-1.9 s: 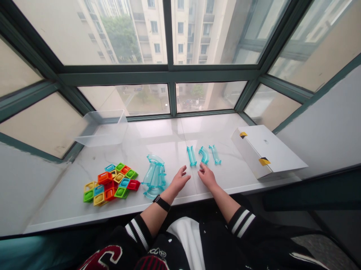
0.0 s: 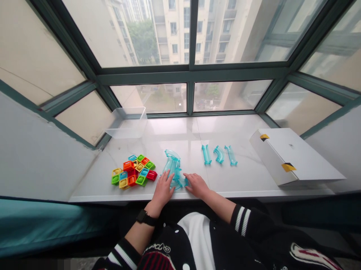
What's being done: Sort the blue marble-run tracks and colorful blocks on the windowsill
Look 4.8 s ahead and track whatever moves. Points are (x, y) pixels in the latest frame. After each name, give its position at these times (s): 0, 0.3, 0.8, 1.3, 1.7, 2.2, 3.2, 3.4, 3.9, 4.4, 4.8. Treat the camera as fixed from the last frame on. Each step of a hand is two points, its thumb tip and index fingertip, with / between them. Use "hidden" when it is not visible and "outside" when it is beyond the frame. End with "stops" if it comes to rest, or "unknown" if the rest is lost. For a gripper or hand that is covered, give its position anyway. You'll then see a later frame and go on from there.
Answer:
curved translucent blue track: (182, 176) (188, 178) (204, 171) (196, 172) (195, 171) (196, 167) (221, 152) stops
straight translucent blue track: (175, 170) (182, 171) stops
curved translucent blue track: (173, 156) (178, 157) (182, 157) stops
straight translucent blue track: (168, 166) (174, 166) stops
left hand: (173, 186)/(174, 174) (178, 187)/(181, 175) (183, 183)/(183, 173) (196, 181)/(197, 177) (192, 177)/(191, 179) (198, 173)/(196, 176) (223, 164)/(220, 155) (224, 165)/(219, 155) (223, 166)/(218, 156) (223, 165)/(217, 156) (200, 167)/(199, 163)
right hand: (186, 187)/(183, 174) (194, 188)/(191, 175) (206, 185)/(200, 178) (201, 188)/(194, 182) (198, 183)/(196, 181) (201, 183)/(197, 177) (226, 161)/(224, 159) (225, 160)/(222, 159) stops

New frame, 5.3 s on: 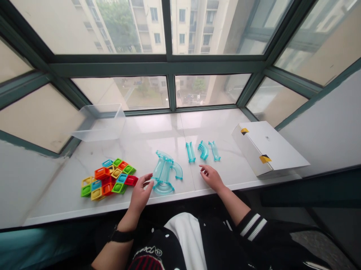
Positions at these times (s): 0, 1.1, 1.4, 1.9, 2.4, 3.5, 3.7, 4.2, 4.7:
curved translucent blue track: (178, 170) (178, 170) (178, 170) (178, 170) (178, 170) (179, 171) (180, 169) (184, 170) (195, 162)
left hand: (154, 180)/(152, 174) (164, 186)/(160, 174) (164, 186)/(160, 173) (166, 190)/(166, 177) (166, 189)/(166, 176) (164, 188)/(166, 176) (164, 188)/(166, 176) (167, 187)/(167, 175) (195, 181)/(196, 169)
right hand: (203, 172)/(199, 166) (183, 179)/(180, 176) (184, 179)/(180, 176) (182, 180)/(180, 176) (182, 181)/(180, 176) (184, 179)/(182, 177) (187, 177)/(186, 175) (191, 182)/(189, 179) (201, 174)/(198, 173)

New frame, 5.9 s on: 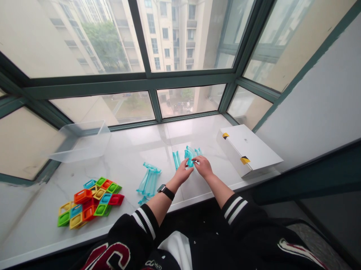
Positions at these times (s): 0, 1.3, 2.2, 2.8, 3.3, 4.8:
curved translucent blue track: (146, 200) (146, 200) (146, 200) (147, 211) (149, 207) (152, 191)
left hand: (194, 168)/(189, 158) (193, 168)/(188, 158) (140, 209)/(139, 201) (145, 213)/(145, 200) (146, 210)/(147, 203) (158, 202)/(159, 189)
right hand: (195, 162)/(191, 161) (194, 164)/(191, 161) (170, 203)/(164, 196) (166, 206)/(158, 202) (165, 209)/(160, 196) (161, 199)/(162, 195)

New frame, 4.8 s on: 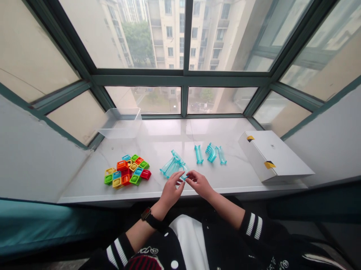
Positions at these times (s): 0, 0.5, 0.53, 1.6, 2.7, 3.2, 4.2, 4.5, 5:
curved translucent blue track: (183, 170) (195, 166) (196, 166) (213, 148) stops
straight translucent blue track: (173, 170) (173, 170) (173, 170) (173, 170) (173, 170) (173, 170) (173, 172) (176, 175) (182, 179)
left hand: (184, 181)/(185, 171) (194, 181)/(194, 170) (195, 180)/(195, 170) (215, 160)/(212, 151) (213, 161)/(210, 151) (195, 162)/(196, 154) (167, 183)/(168, 173) stops
right hand: (186, 179)/(186, 177) (199, 178)/(197, 175) (200, 177)/(198, 174) (218, 155)/(216, 153) (216, 156)/(214, 154) (217, 157)/(215, 151) (173, 188)/(170, 175) (177, 187)/(173, 179) (189, 187)/(181, 180)

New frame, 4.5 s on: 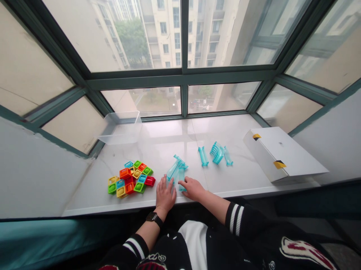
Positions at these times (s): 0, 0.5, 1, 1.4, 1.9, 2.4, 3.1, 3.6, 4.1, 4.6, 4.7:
straight translucent blue track: (182, 179) (188, 184) (193, 181) (200, 179) (200, 178) (200, 177) (200, 173) (203, 156) stops
right hand: (183, 193)/(179, 183) (196, 192)/(187, 186) (201, 184)/(197, 180) (208, 182)/(205, 181) (206, 185)/(204, 178) (201, 188)/(204, 185) (206, 181)/(206, 179) (207, 166)/(208, 162) (204, 160)/(206, 157) stops

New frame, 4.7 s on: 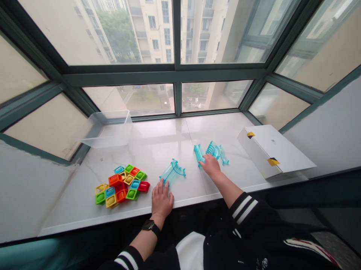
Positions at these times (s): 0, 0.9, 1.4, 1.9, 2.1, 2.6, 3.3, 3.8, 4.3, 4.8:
curved translucent blue track: (178, 169) (178, 169) (178, 169) (180, 171) (184, 172) (199, 180) (201, 184) (204, 185) (203, 183) (206, 184)
left hand: (169, 193)/(168, 181) (169, 193)/(168, 181) (169, 193)/(168, 181) (169, 194)/(169, 182) (170, 194)/(170, 182) (170, 194)/(173, 183) (187, 198)/(191, 187) (195, 194)/(198, 183) (197, 193)/(199, 186) (203, 196)/(204, 188)
right hand: (200, 161)/(202, 158) (204, 163)/(202, 158) (196, 170)/(193, 164) (185, 179)/(181, 169) (188, 178)/(185, 170) (204, 186)/(201, 180) (214, 184)/(206, 175) (211, 189)/(206, 180) (204, 194)/(202, 188) (211, 195)/(208, 194)

